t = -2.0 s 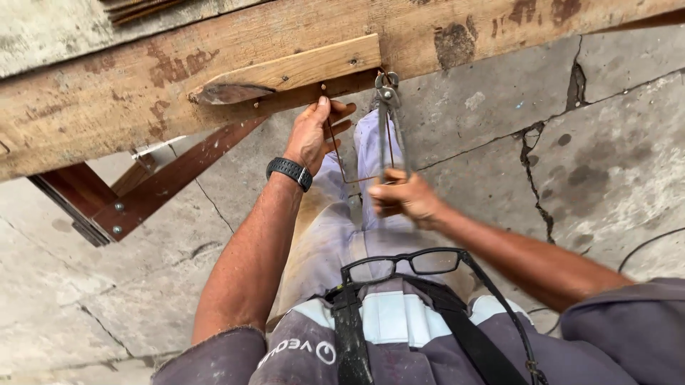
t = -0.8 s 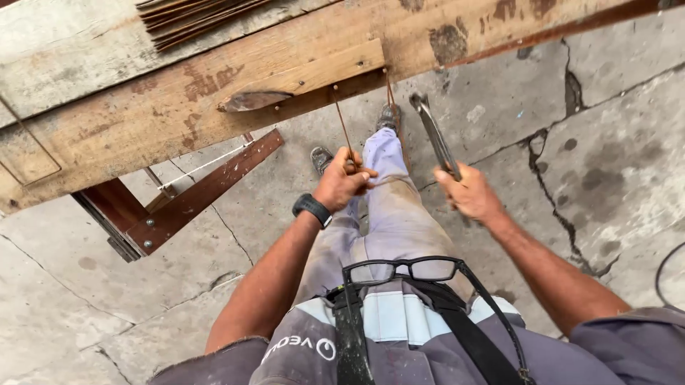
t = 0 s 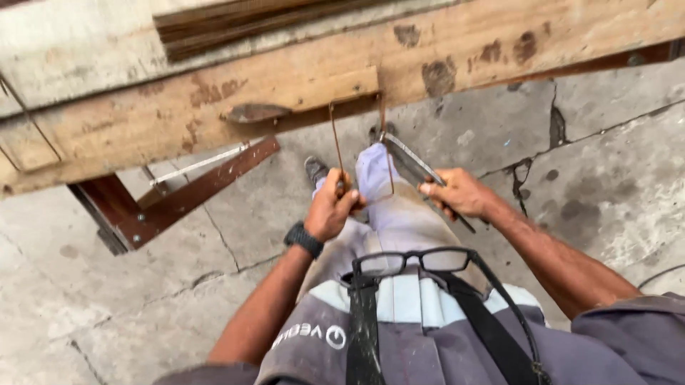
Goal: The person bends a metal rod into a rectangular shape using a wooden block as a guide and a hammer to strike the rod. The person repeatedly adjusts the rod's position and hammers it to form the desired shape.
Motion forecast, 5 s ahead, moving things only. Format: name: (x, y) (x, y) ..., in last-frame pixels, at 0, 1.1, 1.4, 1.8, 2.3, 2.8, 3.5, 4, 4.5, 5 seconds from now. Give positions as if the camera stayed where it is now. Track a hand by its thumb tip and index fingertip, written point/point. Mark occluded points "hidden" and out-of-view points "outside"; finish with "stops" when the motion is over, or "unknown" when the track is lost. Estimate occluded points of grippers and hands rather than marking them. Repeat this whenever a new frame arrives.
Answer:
long metal pincers: (421, 174) (452, 24) (452, 24) (452, 24) (452, 24) (452, 24) (452, 24) (452, 24) (452, 24) (445, 36)
rod bent into a rectangle: (364, 155) (363, 49) (333, 78) outside (3, 95) (37, 99) outside stops
thin rusty metal rod: hidden hidden hidden hidden hidden hidden hidden hidden (301, 2) (253, 133)
left hand: (356, 192)/(352, 185) (358, 125)/(347, 121) (335, 143)/(330, 127) (155, 195)/(141, 176) outside outside/(10, 139) (164, 1)/outside (194, 7)/outside (158, 37)/(153, 52) (117, 162)/(103, 171)
right hand: (425, 188)/(426, 189) (399, 35)/(408, 71) (362, 77)/(358, 95) (423, 65)/(428, 60) (463, 101)/(473, 98) (466, 147)/(470, 141) (438, 193)/(437, 187) (404, 242)/(409, 241) (442, 88)/(468, 44) (469, 78)/(474, 40)

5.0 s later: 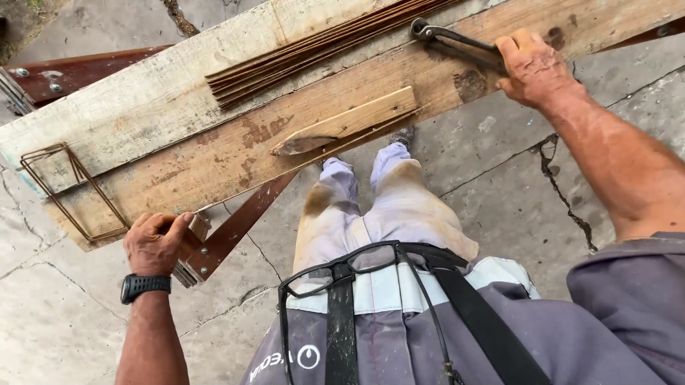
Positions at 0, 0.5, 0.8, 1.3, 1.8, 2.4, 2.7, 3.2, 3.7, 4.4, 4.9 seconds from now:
long metal pincers: (471, 47) (469, 57) (475, 91) (452, 134) (490, 139) (487, 130) (484, 125) (476, 129) (436, 161) (404, 166) (396, 162)
thin rusty metal rod: (300, 166) (296, 157) (281, 166) (278, 165) (290, 159) (286, 171) (282, 171) (281, 172) (283, 164) stops
left hand: (190, 215)/(179, 224) (175, 206)/(165, 214) (174, 209)/(164, 213) (217, 183)/(205, 173) (267, 169)/(254, 168) (263, 175)/(251, 172) (260, 174)/(249, 177) (259, 175)/(251, 177) (264, 169)/(253, 167) stops
right hand: (501, 82)/(502, 47) (492, 79)/(498, 81) (476, 126)/(481, 135) (456, 156)/(456, 172) (504, 157)/(492, 154) (513, 134)/(495, 138) (509, 126)/(489, 135) (503, 157)/(516, 149) (434, 202)/(434, 197) (379, 194)/(381, 190) (373, 189)/(372, 187)

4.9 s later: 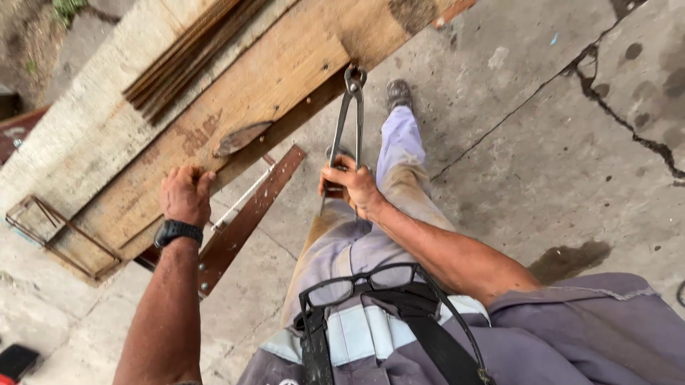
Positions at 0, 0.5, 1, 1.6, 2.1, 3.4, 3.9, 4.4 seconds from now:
long metal pincers: (347, 130) (370, 136) (409, 107) (297, 20) outside outside outside (448, 47)
thin rusty metal rod: (236, 160) (227, 170) (189, 175) (135, 59) (330, 82) (397, 18) (396, 13) (409, 13)
left hand: (211, 175)/(200, 179) (206, 180)/(198, 178) (176, 159)/(165, 168) (258, 106)/(265, 94) (185, 160)/(197, 153) (256, 141)/(271, 149) (261, 140)/(278, 147) (264, 144)/(279, 150)
right hand: (322, 168)/(325, 166) (365, 163)/(358, 170) (409, 147)/(386, 137) (324, 95)/(341, 101) (440, 18)/(453, 12) outside outside (459, 49)/(452, 57)

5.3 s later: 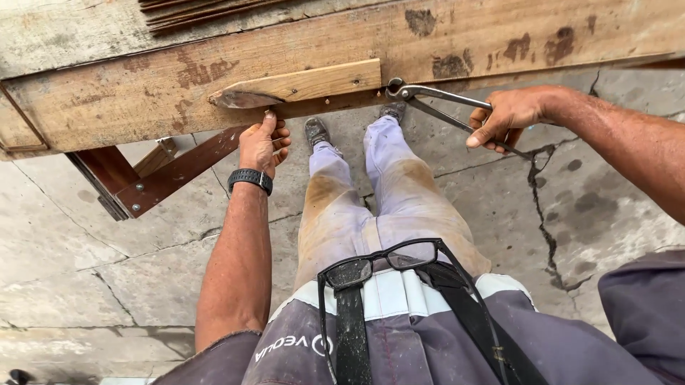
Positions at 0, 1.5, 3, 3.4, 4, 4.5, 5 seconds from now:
long metal pincers: (449, 110) (367, 151) (429, 160) (412, 155) (413, 72) (417, 50) (448, 61)
thin rusty metal rod: (449, 81) (388, 129) (390, 125) (382, 112) (376, 114) (375, 91) (383, 85)
left hand: (271, 113)/(280, 125) (276, 110)/(288, 124) (274, 119)/(279, 127) (271, 131)/(274, 132) (307, 134)/(325, 143) (321, 116)/(333, 132) (326, 104)/(341, 119)
right hand: (471, 147)/(484, 143) (330, 179)/(335, 179) (400, 184)/(400, 187) (399, 190)/(399, 194) (432, 110)/(448, 104) (421, 79)/(438, 74) (462, 92)/(475, 100)

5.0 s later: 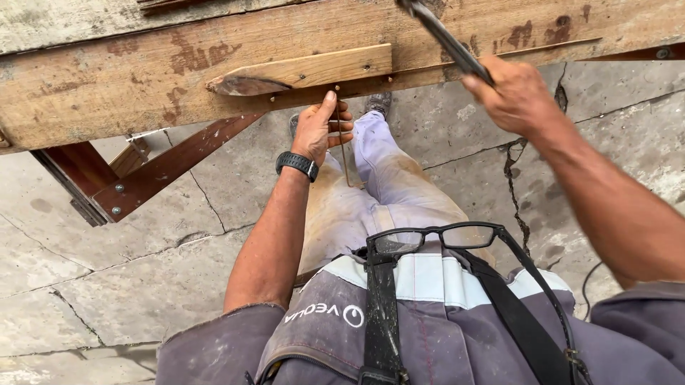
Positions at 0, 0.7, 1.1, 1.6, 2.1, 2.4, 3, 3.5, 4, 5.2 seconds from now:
long metal pincers: (455, 48) (463, 104) (465, 97) (462, 96) (434, 121) (403, 142) (377, 144) (368, 141) (366, 139) (450, 146)
thin rusty metal rod: (391, 73) (387, 75) (387, 76) (389, 75) (388, 77) (388, 84) (375, 113) (369, 114) (369, 117) (379, 139)
left hand: (333, 92)/(346, 108) (330, 93)/(341, 109) (331, 92)/(341, 109) (331, 91)/(342, 108) (332, 91)/(341, 107) (334, 92)/(343, 108) (335, 93)/(343, 111) (335, 92)/(342, 113) (334, 92)/(341, 113) (345, 107)/(345, 111)
right hand: (469, 79)/(480, 86) (483, 112)/(465, 118) (486, 102)/(473, 112) (482, 103)/(482, 124) (443, 170)/(454, 163) (391, 186)/(394, 181) (347, 179)/(351, 177) (333, 173)/(337, 170) (330, 168)/(335, 166) (423, 176)/(426, 175)

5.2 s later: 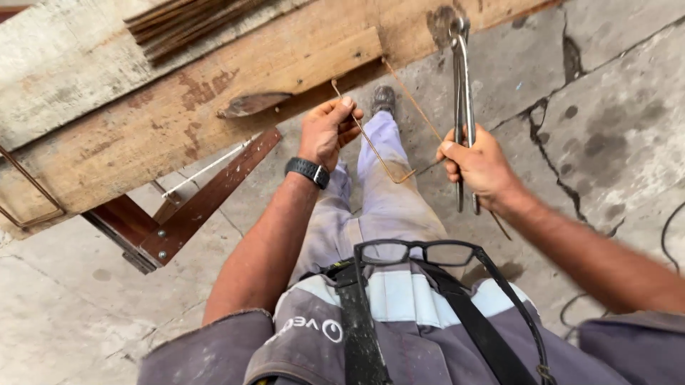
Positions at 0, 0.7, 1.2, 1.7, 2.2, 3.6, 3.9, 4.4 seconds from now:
long metal pincers: (463, 107) (391, 41) (397, 21) (452, 41) (463, 67) (412, 119) (400, 125) (386, 126)
thin rusty metal rod: (391, 123) (344, 124) (338, 116) (340, 109) (339, 111) (349, 104) stops
left hand: (351, 100)/(352, 106) (295, 130)/(306, 140) (276, 118)/(294, 144) (277, 115)/(301, 130) (276, 118)/(304, 129) (279, 109)/(310, 122) stops
right hand: (444, 145)/(446, 143) (413, 85)/(417, 88) (407, 48)/(417, 41) (479, 61)/(485, 79) (492, 70)/(469, 82) (403, 167)/(408, 165) (379, 168)/(383, 168) (358, 164)/(361, 165)

